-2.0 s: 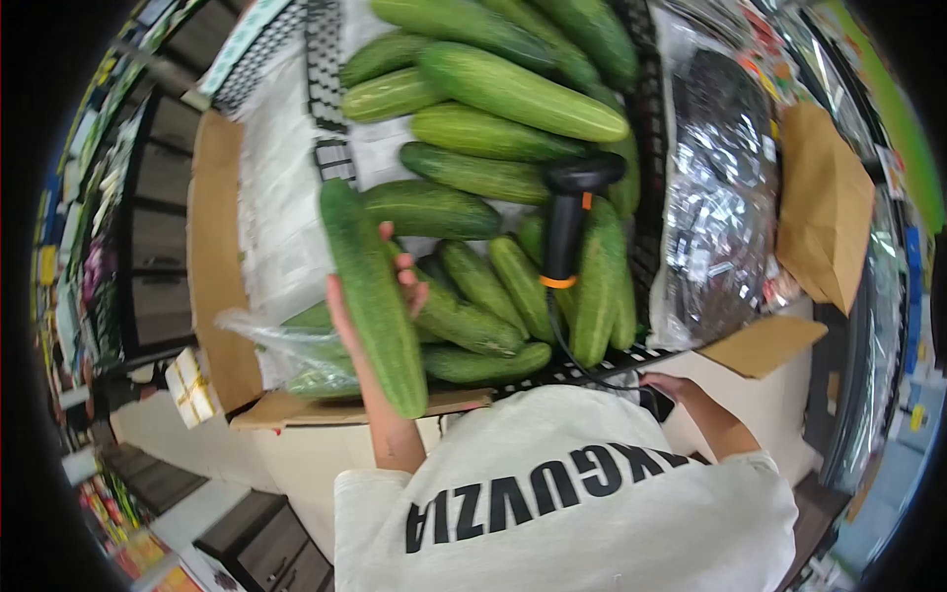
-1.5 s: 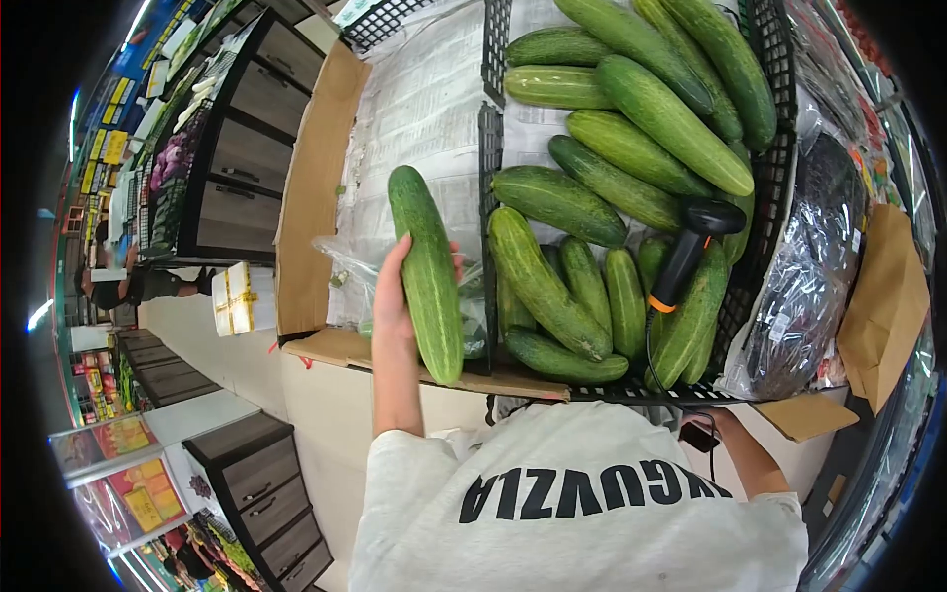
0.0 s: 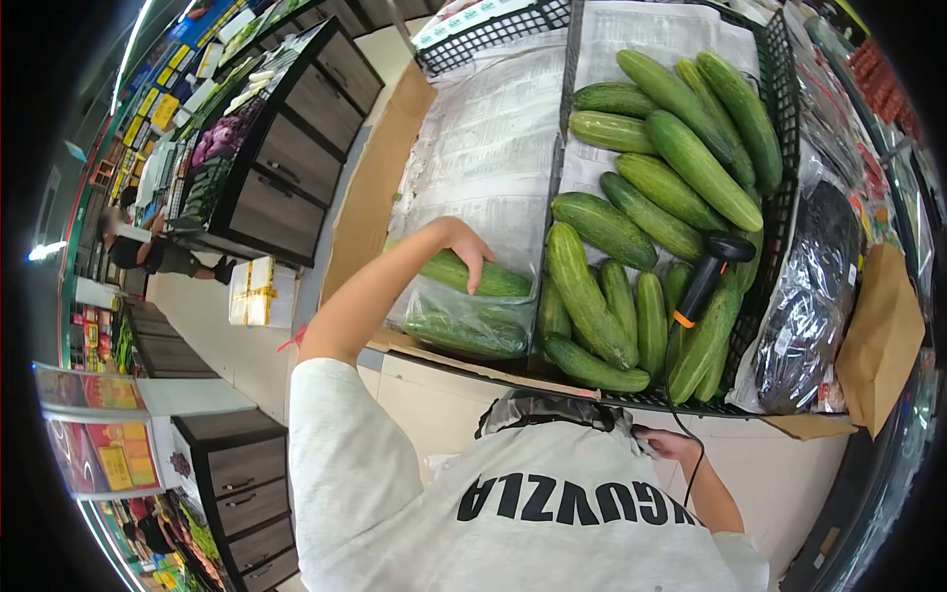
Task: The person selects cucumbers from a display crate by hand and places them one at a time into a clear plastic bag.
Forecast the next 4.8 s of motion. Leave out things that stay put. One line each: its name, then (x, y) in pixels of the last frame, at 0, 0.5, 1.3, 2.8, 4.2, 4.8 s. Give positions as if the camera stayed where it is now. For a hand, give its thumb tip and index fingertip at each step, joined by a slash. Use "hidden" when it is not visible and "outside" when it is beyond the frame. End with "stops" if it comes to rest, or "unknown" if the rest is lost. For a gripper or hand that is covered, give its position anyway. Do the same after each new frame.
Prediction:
green cucumber: (462, 274) (459, 278) (465, 282) (443, 307) stops
clear plastic bag of cucumbers: (462, 315) (462, 315) (462, 315) (462, 315) (450, 303) (429, 310)
left hand: (465, 296)/(483, 274) (471, 301)/(487, 270) (470, 303)/(488, 273) (354, 296)/(351, 279) (379, 271)/(381, 275) (338, 281)/(344, 286)
right hand: (635, 437)/(626, 437) (629, 440)/(625, 422) (661, 421)/(655, 413) (446, 295)/(443, 261) (457, 307)/(457, 278) (517, 324)/(521, 303)

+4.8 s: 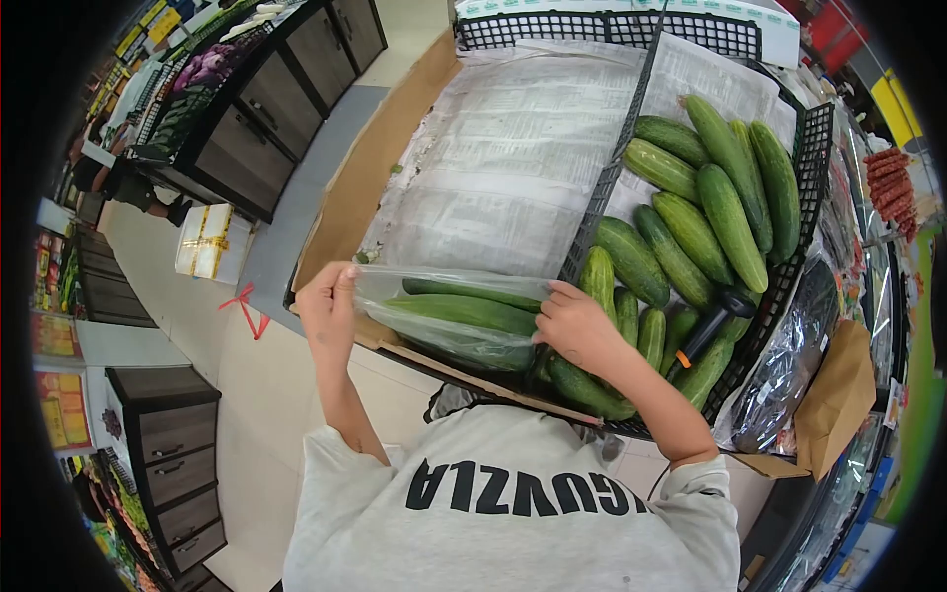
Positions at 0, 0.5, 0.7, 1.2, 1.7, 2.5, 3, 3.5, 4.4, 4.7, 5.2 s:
large green cucumber: (732, 228) (732, 228) (732, 228) (732, 228) (732, 228) (732, 228) (732, 226) (737, 232) (776, 290) (724, 273) (586, 232)
clear plastic bag of cucumbers: (451, 317) (470, 316) (492, 306) (489, 307) (489, 306) (483, 313) (481, 315) (485, 305) (478, 302) (484, 303) (440, 324)
left hand: (351, 265)/(355, 273) (351, 251)/(361, 255) (397, 234)/(407, 243) (396, 238)/(407, 245) (397, 237)/(408, 245) (418, 237)/(420, 253) (408, 243)/(408, 256) (402, 234)/(402, 246) (404, 239)/(406, 248) (387, 241)/(390, 239) (389, 260)/(391, 283)
right hand: (540, 345)/(548, 323) (585, 341)/(608, 336) (708, 286)/(680, 296) (758, 353)/(741, 355) (756, 382)/(746, 372) (775, 294)/(773, 307) (726, 261)/(755, 241) (748, 262)/(765, 230) (800, 320)/(771, 272) (732, 306)/(702, 258) (492, 337)/(500, 233)

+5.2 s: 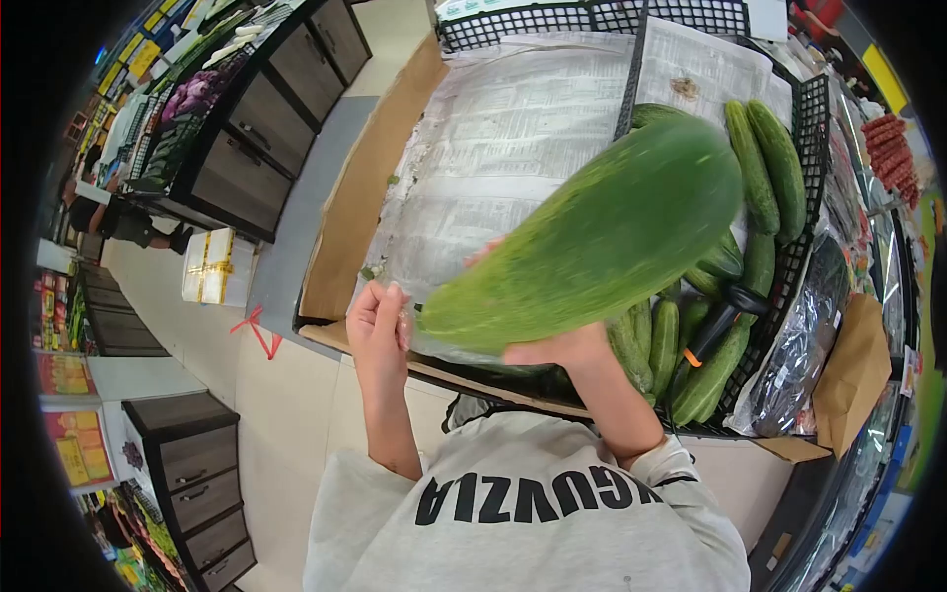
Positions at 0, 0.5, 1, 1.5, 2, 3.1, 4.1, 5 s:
large green cucumber: (592, 240) (451, 290) (466, 300) (495, 291) (495, 291) (495, 291) hidden hidden
long green cucumber: (678, 233) (678, 233) (678, 233) (678, 233) (674, 232) (706, 249) (485, 282) (481, 292)
clear plastic bag of cucumbers: (451, 340) (476, 317) (485, 323) (489, 318) (486, 321) (490, 318) (488, 330) (482, 321)
left hand: (392, 283)/(397, 306) (343, 270)/(357, 286) (371, 266)/(379, 282) (385, 266)/(390, 284) (399, 274)/(404, 284) (417, 288)/(395, 265) (405, 284)/(407, 256) (401, 244)/(415, 246)
right hand: (504, 357)/(503, 247) (491, 339)/(475, 289) (495, 331)/(493, 282) (678, 238)/(693, 205) (675, 252)/(688, 214) (712, 273)/(693, 211) (498, 309)/(500, 256) (486, 314)/(482, 278)

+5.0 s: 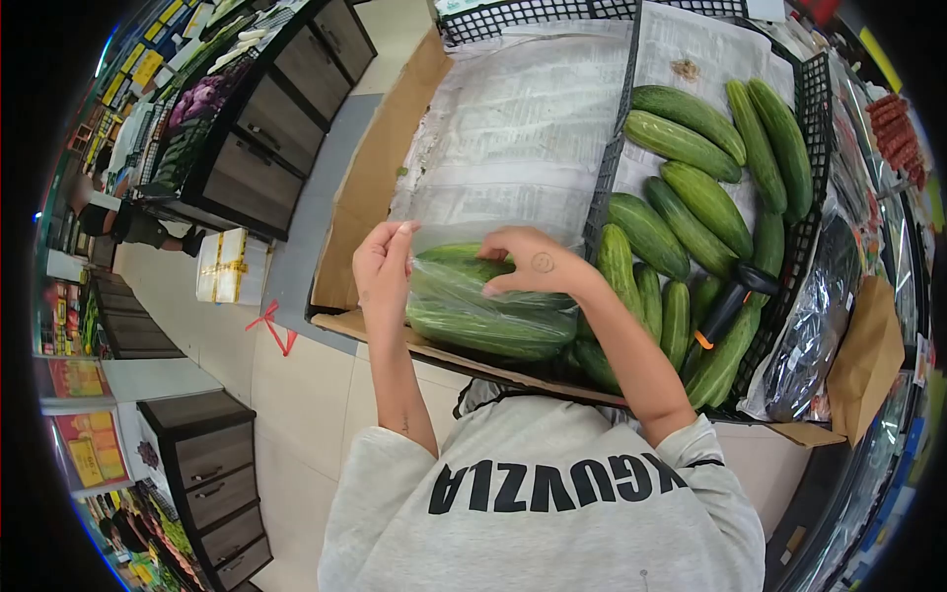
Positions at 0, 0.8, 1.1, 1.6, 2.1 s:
long green cucumber: (481, 263) (567, 260) stops
clear plastic bag of cucumbers: (488, 300) (496, 290) (488, 288) (508, 290) (516, 300)
left hand: (406, 225)/(420, 228) (386, 237)/(397, 235) (366, 244)/(378, 244) (428, 199)/(437, 205) (496, 237)/(482, 242)
right hand: (492, 294)/(488, 259) (546, 292)/(547, 266) (582, 272)/(596, 273) (594, 287)/(610, 287) (813, 519)/(751, 567)

